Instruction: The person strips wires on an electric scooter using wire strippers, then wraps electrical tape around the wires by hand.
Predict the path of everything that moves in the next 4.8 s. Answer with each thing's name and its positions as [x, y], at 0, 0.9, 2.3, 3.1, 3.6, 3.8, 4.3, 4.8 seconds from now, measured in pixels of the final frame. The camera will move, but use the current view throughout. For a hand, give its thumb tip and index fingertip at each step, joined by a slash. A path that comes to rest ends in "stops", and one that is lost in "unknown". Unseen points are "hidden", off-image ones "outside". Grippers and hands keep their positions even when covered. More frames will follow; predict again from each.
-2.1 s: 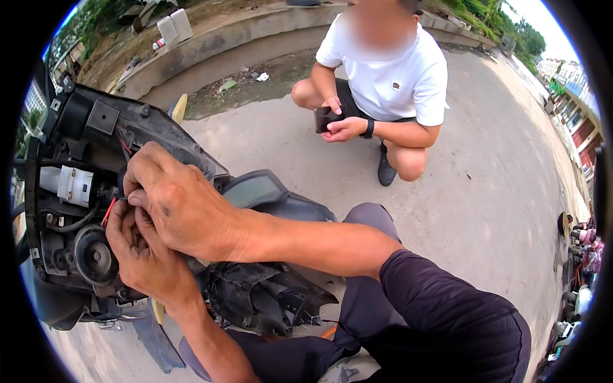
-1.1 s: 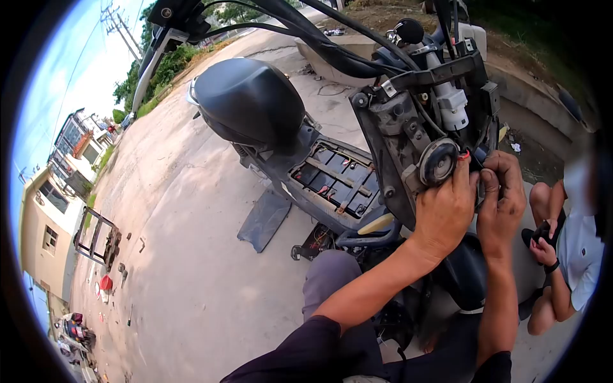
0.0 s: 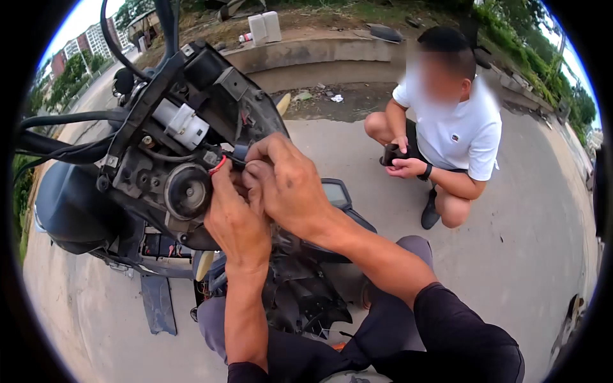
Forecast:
black electrical tape roll: [240, 153] [245, 147] [239, 155] [244, 189] [258, 175] [269, 157] [272, 147] [264, 157]
left hand: [246, 174]/[229, 158] [248, 179]/[225, 157] [244, 172]/[225, 164] [249, 186]/[235, 181] [264, 192]/[242, 171] [262, 198]/[243, 169] [255, 177]/[245, 161] [250, 160]/[246, 168]
right hand: [255, 164]/[257, 157] [252, 174]/[261, 154] [252, 165]/[256, 157] [261, 160]/[262, 153] [256, 182]/[250, 151] [252, 185]/[257, 133] [272, 148]/[260, 145] [265, 159]/[256, 158]

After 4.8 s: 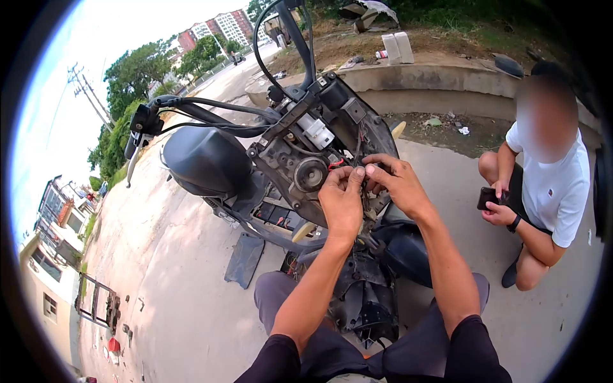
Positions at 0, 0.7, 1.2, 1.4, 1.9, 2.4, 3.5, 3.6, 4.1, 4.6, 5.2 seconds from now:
black electrical tape roll: [369, 167] [361, 173] [359, 175] [360, 174] [359, 164] [357, 160] [356, 158] [349, 160] [350, 192] [360, 192] [379, 177]
left hand: [358, 167]/[355, 171] [348, 177]/[346, 175] [345, 177]/[345, 179] [339, 175]/[347, 178] [353, 191]/[349, 170] [352, 189]/[358, 168] [354, 175]/[349, 164] [355, 176]/[350, 169] [355, 197]/[343, 190] [371, 203]/[363, 189] [356, 175]/[353, 168]
right hand: [367, 168]/[364, 166] [363, 181]/[363, 169] [366, 179]/[367, 168] [367, 178]/[365, 168] [366, 177]/[363, 161] [368, 170]/[367, 158] [368, 169]/[366, 162] [369, 169]/[366, 161] [362, 178]/[365, 173] [366, 203]/[355, 180] [372, 187]/[372, 174]

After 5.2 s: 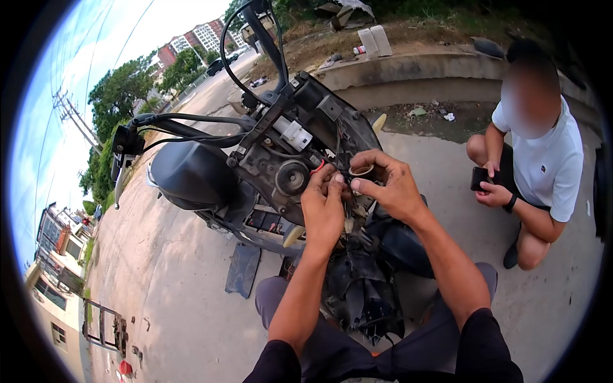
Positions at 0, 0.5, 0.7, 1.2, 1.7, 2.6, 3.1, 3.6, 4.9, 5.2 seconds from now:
black electrical tape roll: [361, 172] [348, 170] [343, 172] [365, 168] [376, 173] [384, 163] [386, 179] [398, 269] hidden hidden
left hand: [338, 174]/[335, 166] [334, 174]/[332, 173] [332, 177]/[329, 176] [336, 172]/[334, 176] [334, 172]/[333, 174] [376, 170]/[374, 164] [373, 183]/[376, 178] [364, 184]/[363, 180] [365, 172]/[368, 144] [358, 178]/[357, 163]
right hand: [355, 184]/[354, 170] [352, 183]/[351, 173] [348, 185]/[347, 175] [362, 176]/[368, 171] [374, 172]/[378, 168] [385, 170]/[387, 164] [385, 170]/[380, 181] [398, 276]/[402, 274] [377, 175]/[380, 172] [378, 172]/[382, 170]

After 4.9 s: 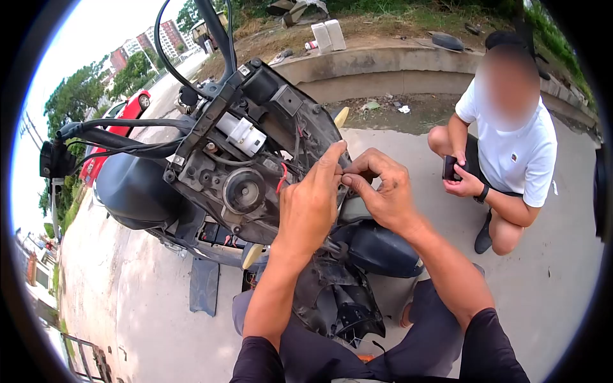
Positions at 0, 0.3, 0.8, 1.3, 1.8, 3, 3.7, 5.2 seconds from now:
left hand: [334, 176]/[338, 142] [326, 184]/[326, 166] [311, 177]/[301, 174] [304, 181]/[294, 185] [296, 188]/[287, 188] [294, 203]/[279, 185] [291, 192]/[290, 186] [306, 200]/[301, 194]
right hand: [348, 179]/[351, 175] [349, 175]/[353, 171] [347, 174]/[349, 175] [339, 179]/[340, 170] [322, 183]/[316, 179] [299, 180]/[292, 189] [301, 175]/[297, 185] [313, 201]/[311, 180]

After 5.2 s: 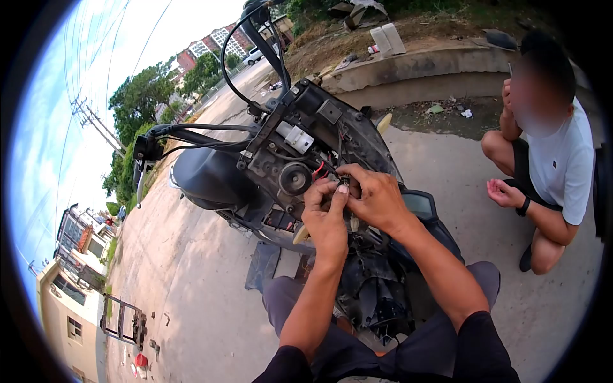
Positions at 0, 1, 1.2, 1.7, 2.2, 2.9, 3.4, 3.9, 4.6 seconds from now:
left hand: [340, 189]/[337, 185] [343, 175]/[337, 175] [340, 175]/[334, 177] [333, 181]/[327, 177] [328, 187]/[324, 178] [335, 186]/[323, 167] [324, 179]/[323, 169] [330, 177]/[317, 167] [340, 183]/[336, 174]
right hand: [345, 190]/[345, 174] [353, 170]/[356, 172] [351, 171]/[353, 173] [355, 170]/[356, 170] [341, 184]/[338, 183] [342, 176]/[337, 176] [341, 175]/[338, 174] [337, 182]/[339, 174] [352, 166]/[352, 182]

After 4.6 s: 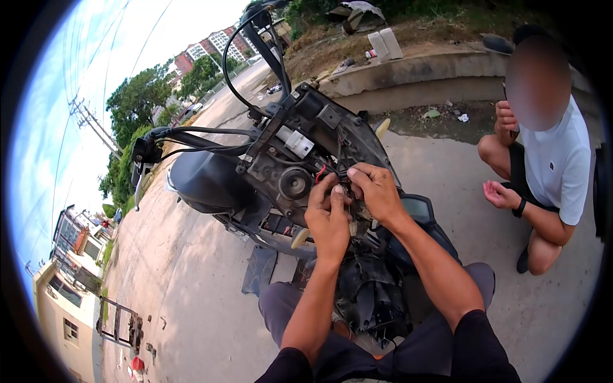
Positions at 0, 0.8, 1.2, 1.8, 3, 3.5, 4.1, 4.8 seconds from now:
left hand: [339, 188]/[335, 178] [335, 177]/[333, 177] [330, 183]/[325, 173] [334, 187]/[328, 176] [337, 189]/[337, 179] [338, 176]/[333, 174] [339, 180]/[330, 177] [340, 193]/[321, 171]
right hand: [351, 171]/[352, 186] [344, 182]/[347, 191] [345, 182]/[342, 182] [340, 182]/[331, 181] [347, 177]/[345, 178] [347, 176]/[346, 184] [348, 173]/[344, 177] [344, 173]/[334, 179]

